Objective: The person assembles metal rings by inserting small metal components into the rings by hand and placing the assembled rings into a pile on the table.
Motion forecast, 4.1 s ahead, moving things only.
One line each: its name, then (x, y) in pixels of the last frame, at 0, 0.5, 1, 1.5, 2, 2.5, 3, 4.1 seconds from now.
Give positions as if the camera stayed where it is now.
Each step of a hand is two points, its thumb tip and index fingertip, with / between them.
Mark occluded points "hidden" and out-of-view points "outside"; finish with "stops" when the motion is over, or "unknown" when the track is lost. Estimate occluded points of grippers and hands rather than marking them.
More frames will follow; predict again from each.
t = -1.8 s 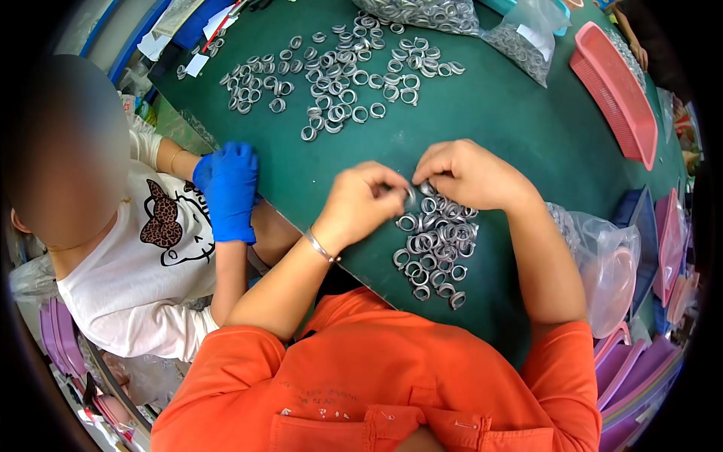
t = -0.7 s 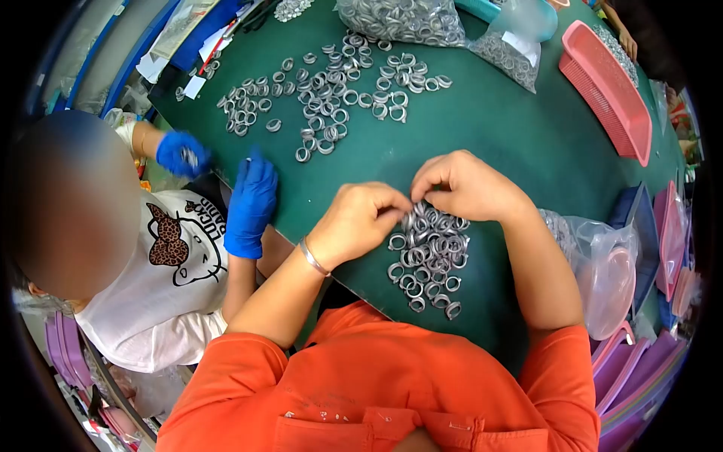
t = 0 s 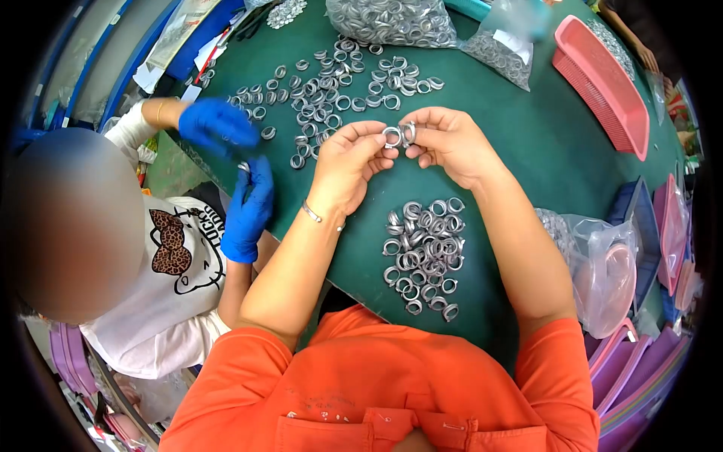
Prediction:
silver metal ring: (391, 137) (409, 200) hidden hidden hidden hidden hidden hidden
silver metal ring: (408, 133) (425, 200) hidden hidden hidden hidden hidden hidden
silver metal ring: (374, 101) (374, 101) (390, 129) (407, 163) hidden hidden hidden hidden
silver metal ring: (391, 102) (391, 102) (396, 105) (423, 158) hidden hidden hidden hidden
silver metal ring: (358, 104) (358, 104) (358, 104) (358, 104) (381, 141) (406, 187) hidden hidden
silver metal ring: hidden hidden hidden (376, 91) (376, 88) (420, 179) hidden hidden
left hand: (381, 135)/(384, 128) (404, 200)/(407, 193) (374, 111)/(372, 102) (395, 157)/(402, 152) (356, 112)/(357, 105) (398, 191)/(400, 183) (407, 101)/(405, 92) (415, 79)/(415, 66)
right hand: (409, 132)/(402, 126) (430, 198)/(415, 193) (402, 103)/(399, 93) (423, 155)/(414, 148) (382, 104)/(379, 96) (428, 171)/(426, 173) (433, 92)/(425, 78) (436, 86)/(436, 73)

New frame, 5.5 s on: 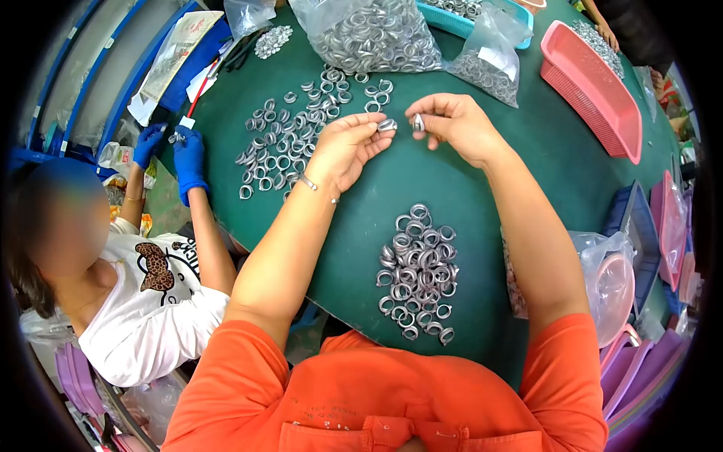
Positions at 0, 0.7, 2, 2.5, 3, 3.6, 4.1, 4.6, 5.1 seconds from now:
silver metal ring: hidden hidden (322, 155) (339, 161) (344, 209) (343, 241) (357, 215) hidden hidden
silver metal ring: hidden hidden (339, 141) (348, 145) (374, 156) (358, 167) hidden hidden hidden
silver metal ring: hidden hidden hidden hidden (311, 175) (335, 175) hidden hidden hidden
silver metal ring: hidden hidden hidden hidden hidden hidden hidden (283, 197) (311, 198)
silver metal ring: hidden hidden hidden hidden hidden hidden hidden (301, 192) (325, 168)
left hand: (376, 122)/(384, 117) (366, 111)/(368, 99) (316, 150)/(316, 143) (338, 160)/(340, 155) (342, 208)/(344, 200) (342, 238)/(341, 230) (351, 210)/(352, 204) (319, 224)/(311, 211) (308, 197)/(299, 188)
right hand: (417, 119)/(411, 118) (381, 115)/(373, 99) (342, 133)/(335, 123) (346, 142)/(336, 139) (372, 155)/(366, 150) (346, 172)/(343, 173) (357, 232)/(339, 216) (426, 16)/(423, 20) (328, 164)/(326, 160)

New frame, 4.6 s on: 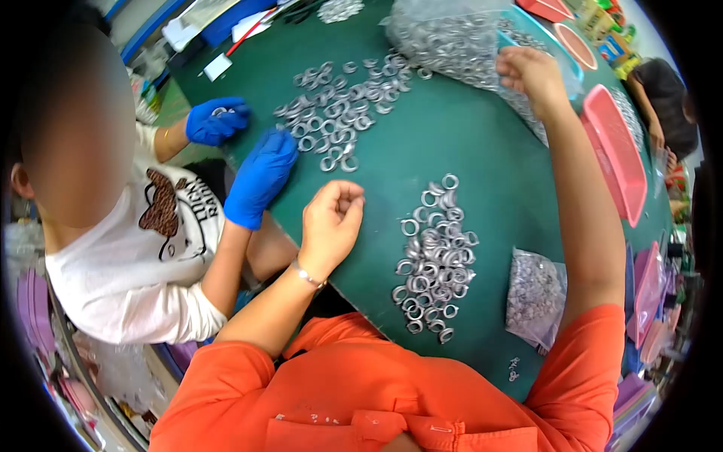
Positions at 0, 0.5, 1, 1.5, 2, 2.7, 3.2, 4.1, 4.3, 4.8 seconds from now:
silver metal ring: (329, 164) (354, 173) (395, 196) hidden hidden hidden hidden hidden hidden hidden
silver metal ring: (349, 164) (381, 148) (405, 195) hidden hidden hidden hidden hidden hidden hidden
silver metal ring: hidden hidden (325, 160) (334, 177) (366, 188) hidden hidden hidden hidden hidden
silver metal ring: hidden hidden (339, 152) (344, 154) (396, 181) hidden hidden hidden hidden hidden
silver metal ring: hidden hidden hidden hidden hidden (354, 133) (397, 205) hidden hidden hidden
silver metal ring: hidden hidden hidden hidden hidden (379, 131) (413, 200) hidden hidden hidden
silver metal ring: hidden hidden hidden hidden hidden hidden hidden (387, 108) (390, 108) (425, 134)
left hand: (359, 201)/(354, 186) (350, 171)/(345, 159) (386, 193)/(385, 188) (335, 182)/(330, 168) (356, 188)/(360, 179) (349, 139)/(344, 134) (389, 193)/(389, 186) (398, 177)/(397, 164) (378, 108)/(376, 97) (397, 128)/(400, 124)
right hand: (511, 46)/(505, 47) (382, 145)/(381, 140) (407, 193)/(392, 183) (354, 165)/(348, 153) (398, 176)/(388, 174) (380, 142)/(382, 139) (412, 177)/(406, 180) (414, 161)/(412, 165) (390, 126)/(392, 112) (428, 136)/(415, 130)

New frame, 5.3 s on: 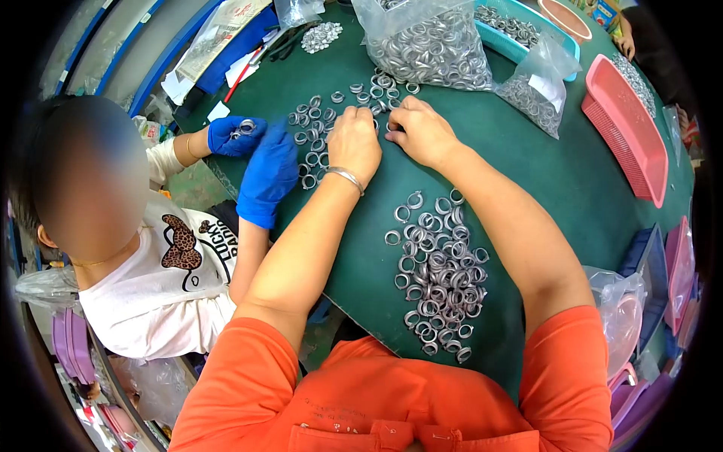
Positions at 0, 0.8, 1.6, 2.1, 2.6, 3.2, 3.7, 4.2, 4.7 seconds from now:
silver metal ring: (374, 125) (423, 136) hidden hidden hidden hidden hidden hidden hidden
silver metal ring: (393, 127) (443, 135) hidden hidden hidden hidden hidden hidden hidden
silver metal ring: hidden hidden (395, 118) (395, 122) (414, 148) hidden hidden hidden hidden
silver metal ring: hidden hidden hidden hidden hidden hidden (406, 145) (433, 188) hidden
left hand: (368, 126)/(365, 116) (420, 132)/(419, 128) (380, 131)/(378, 122) (400, 189)/(404, 176) (383, 147)/(379, 140) (434, 230)/(431, 193) (385, 165)/(382, 151) (393, 173)/(395, 164) (436, 217)/(440, 201)
right hand: (391, 134)/(393, 123) (445, 133)/(436, 128) (412, 122)/(412, 118) (402, 133)/(397, 121) (412, 148)/(403, 139) (429, 137)/(418, 132) (412, 143)/(409, 143) (412, 131)/(405, 131) (395, 128)/(383, 120)

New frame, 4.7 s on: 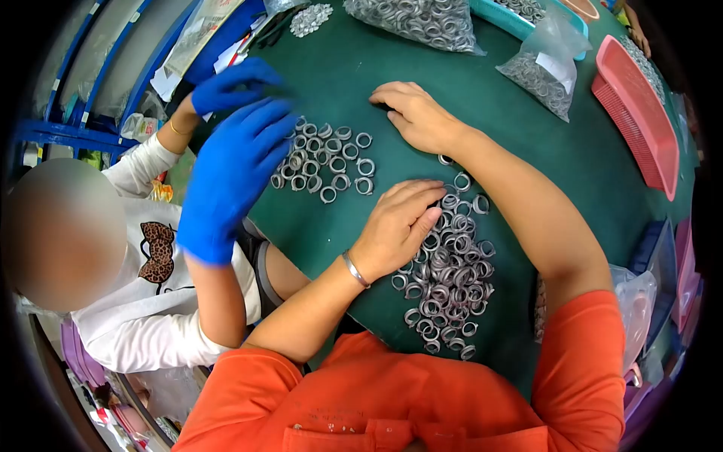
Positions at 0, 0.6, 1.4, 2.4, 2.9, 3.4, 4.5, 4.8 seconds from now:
silver metal ring: (365, 167) (367, 166) (474, 56) hidden hidden hidden hidden hidden
silver metal ring: (364, 185) (364, 185) (353, 195) (404, 227) hidden hidden hidden hidden
silver metal ring: hidden hidden hidden (331, 182) (340, 180) (353, 166) (375, 206) hidden
silver metal ring: hidden hidden hidden hidden hidden hidden (361, 186) (317, 220)
left hand: (437, 211)/(442, 192) (402, 219)/(403, 212) (353, 205)/(347, 201) (394, 224)/(396, 213) (330, 163)/(330, 156) (343, 164)/(342, 157) (353, 189)/(346, 177) (309, 220)/(304, 215)
right hand: (391, 112)/(378, 104) (367, 163)/(366, 148) (478, 57)/(477, 51) (415, 213)/(405, 216) (360, 157)/(369, 155) (357, 178)/(344, 155) (376, 196)/(350, 171) (359, 172)/(342, 152)

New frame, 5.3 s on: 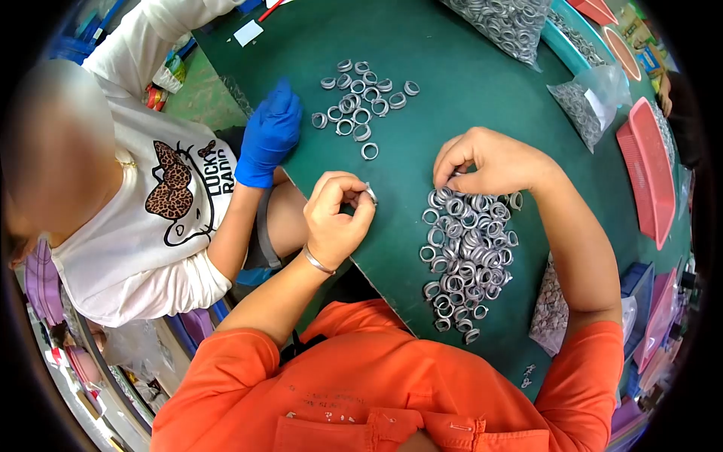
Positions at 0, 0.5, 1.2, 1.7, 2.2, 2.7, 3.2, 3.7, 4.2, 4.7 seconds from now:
silver metal ring: (369, 150) (381, 152) (380, 164) (365, 181) (366, 179) (367, 181) (365, 185) (365, 186) (368, 183) (384, 191)
silver metal ring: (396, 101) (396, 101) (396, 101) (396, 101) (396, 95) (397, 97) (412, 100) (430, 136) hidden hidden
left hand: (362, 192)/(360, 186) (360, 191)/(358, 180) (362, 187)/(357, 179) (357, 184)/(351, 175) (357, 179)/(351, 172) (356, 183)/(353, 175) (357, 187)/(352, 179) (357, 188)/(351, 181) (360, 186)/(353, 177) (374, 193)/(372, 184)
right hand: (454, 181)/(440, 182) (381, 148)/(376, 140) (384, 160)/(376, 155) (375, 153)/(367, 148) (397, 99)/(398, 92) (430, 156)/(423, 144) (412, 106)/(415, 103) (437, 123)/(427, 125) (396, 119)/(397, 111) (371, 137)/(365, 120)

